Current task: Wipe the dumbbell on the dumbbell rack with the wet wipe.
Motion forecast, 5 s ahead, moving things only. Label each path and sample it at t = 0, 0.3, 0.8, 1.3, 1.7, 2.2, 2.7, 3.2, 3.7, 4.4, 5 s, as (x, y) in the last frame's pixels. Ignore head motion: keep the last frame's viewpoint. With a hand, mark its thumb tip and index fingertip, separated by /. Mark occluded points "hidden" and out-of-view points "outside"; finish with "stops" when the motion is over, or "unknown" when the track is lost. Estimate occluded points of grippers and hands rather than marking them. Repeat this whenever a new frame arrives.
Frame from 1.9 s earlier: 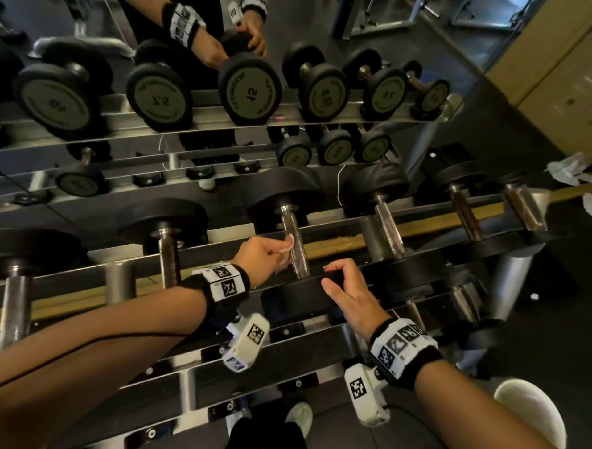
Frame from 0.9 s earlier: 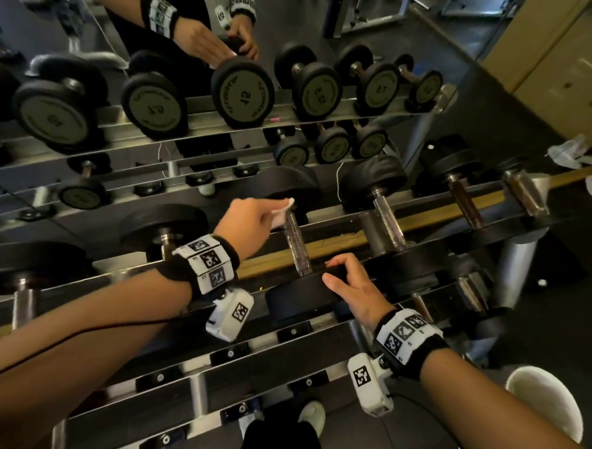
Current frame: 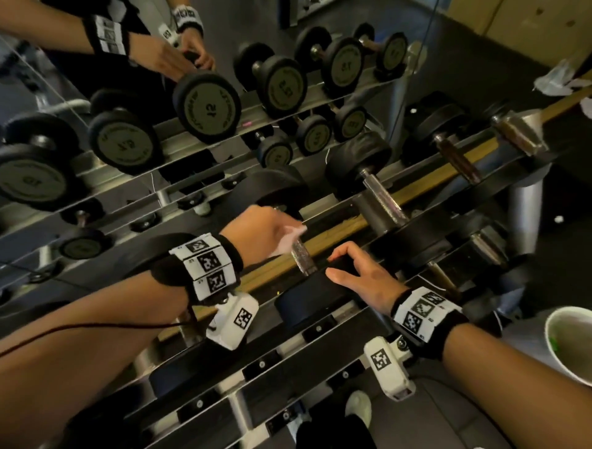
white wet wipe: (290, 238) (293, 228) (305, 244) (306, 248) (306, 247) (302, 243) (294, 227) (302, 247) (309, 259) (305, 247) (301, 236)
left hand: (287, 227)/(303, 222) (283, 223)/(308, 216) (291, 255)/(316, 249) (285, 263)/(314, 251) (289, 262)/(317, 248) (280, 249)/(312, 239) (271, 237)/(301, 223) (297, 249)/(317, 241) (307, 260)/(327, 257) (292, 245)/(313, 238) (288, 244)/(310, 235)
right hand: (327, 273)/(331, 263) (327, 277)/(345, 252) stops

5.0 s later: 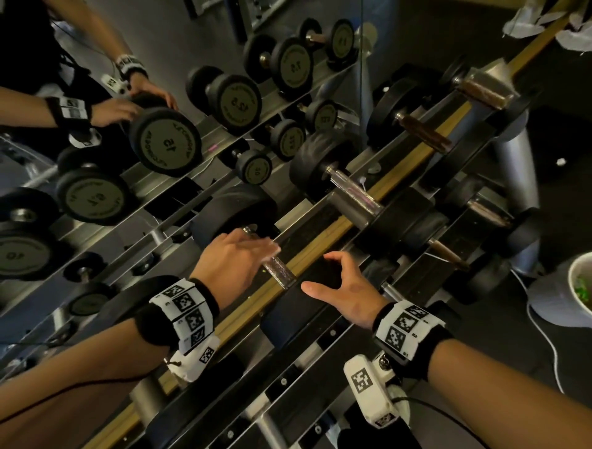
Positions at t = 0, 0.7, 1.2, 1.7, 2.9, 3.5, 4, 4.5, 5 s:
white wet wipe: (271, 253) (242, 271) (251, 267) (251, 277) (265, 289) (254, 284) (263, 289) (270, 289) (263, 277)
left hand: (260, 265)/(281, 250) (234, 261)/(247, 259) (246, 262)/(248, 252) (247, 273)/(256, 262) (259, 284)/(265, 275) (251, 280)/(258, 270) (256, 292)/(263, 280) (261, 297)/(270, 282) (263, 275)/(267, 263)

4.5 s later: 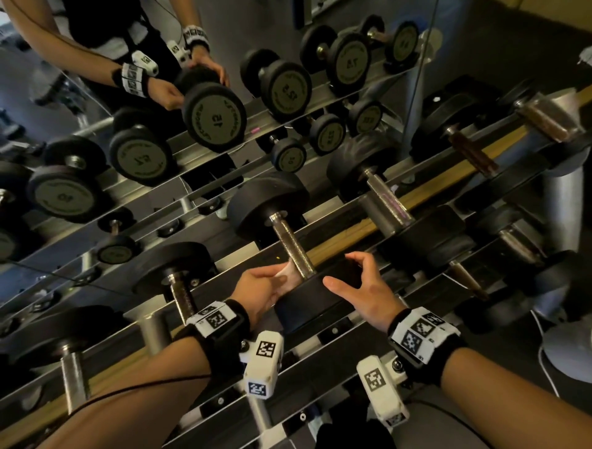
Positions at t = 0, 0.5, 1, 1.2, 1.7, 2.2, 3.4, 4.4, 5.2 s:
white wet wipe: (290, 276) (286, 263) (272, 238) (282, 241) (269, 244) (286, 248) (327, 241) (370, 196) (393, 210)
left hand: (280, 281)/(291, 269) (285, 261)/(291, 251) (269, 237)/(276, 230) (280, 246)/(292, 237) (261, 241)/(272, 229) (283, 254)/(296, 248) (321, 231)/(333, 224) (367, 193)/(372, 187) (398, 207)/(407, 210)
right hand: (326, 283)/(345, 256) (326, 282)/(345, 256) (327, 281)/(345, 257) (327, 280)/(345, 257) (326, 279)/(345, 259) (326, 280)/(346, 258) (391, 241)/(390, 230) (420, 233)/(430, 198) (421, 232)/(429, 201)

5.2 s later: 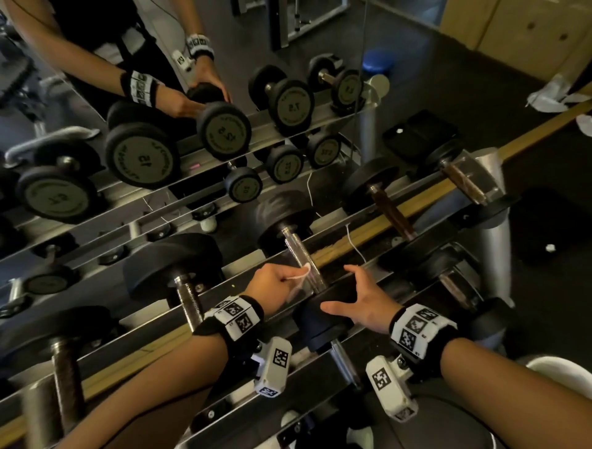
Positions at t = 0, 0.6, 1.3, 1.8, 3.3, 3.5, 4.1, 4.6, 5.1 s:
white wet wipe: (300, 279) (306, 276) (306, 279) (301, 247) (314, 258) (319, 267) (321, 269) (308, 249) (309, 242)
left hand: (305, 276)/(313, 281) (305, 282)/(317, 278) (310, 280)/(315, 299) (292, 251)/(308, 241) (306, 260)/(321, 260) (320, 270)/(326, 271) (316, 275)/(325, 279) (297, 251)/(311, 251) (306, 237)/(315, 237)

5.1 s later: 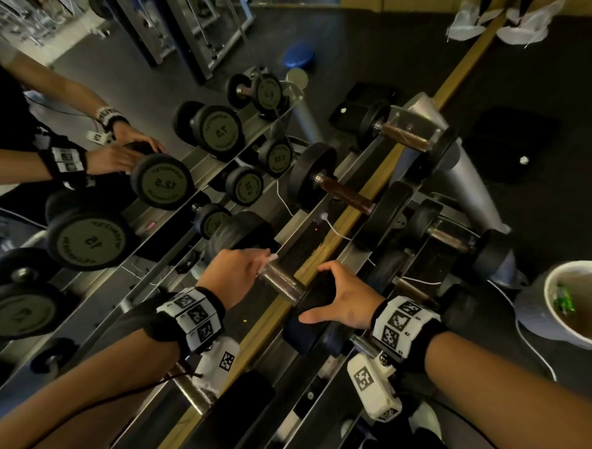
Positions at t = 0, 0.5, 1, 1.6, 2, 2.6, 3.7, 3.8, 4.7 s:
white wet wipe: (269, 259) (281, 279) (281, 270) (272, 301) (254, 285) (263, 286) (270, 293) (274, 299) (282, 296)
left hand: (263, 256)/(274, 251) (275, 275)/(289, 271) (274, 277)/(289, 273) (260, 289)/(273, 288) (249, 277)/(246, 271) (260, 290)/(266, 278) (272, 284)/(273, 278) (276, 289)/(281, 284) (287, 299)/(293, 292)

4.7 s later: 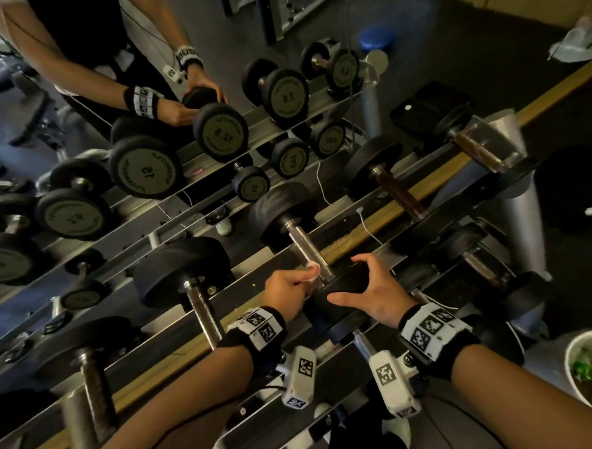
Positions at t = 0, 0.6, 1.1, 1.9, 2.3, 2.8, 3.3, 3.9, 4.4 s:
white wet wipe: (313, 272) (308, 259) (287, 235) (306, 239) (319, 277) (313, 241) (323, 258) (324, 255) (310, 243)
left hand: (317, 276)/(324, 272) (313, 260)/(317, 258) (283, 233)/(293, 228) (308, 250)/(313, 248) (325, 268)/(332, 269) (313, 246)/(322, 239) (327, 266)/(335, 270) (321, 258)/(329, 265) (306, 251)/(319, 249)
right hand: (331, 300)/(350, 259) (330, 300)/(350, 260) (331, 301)/(350, 260) (331, 299)/(352, 257) (331, 300)/(351, 258) (332, 298)/(364, 263) stops

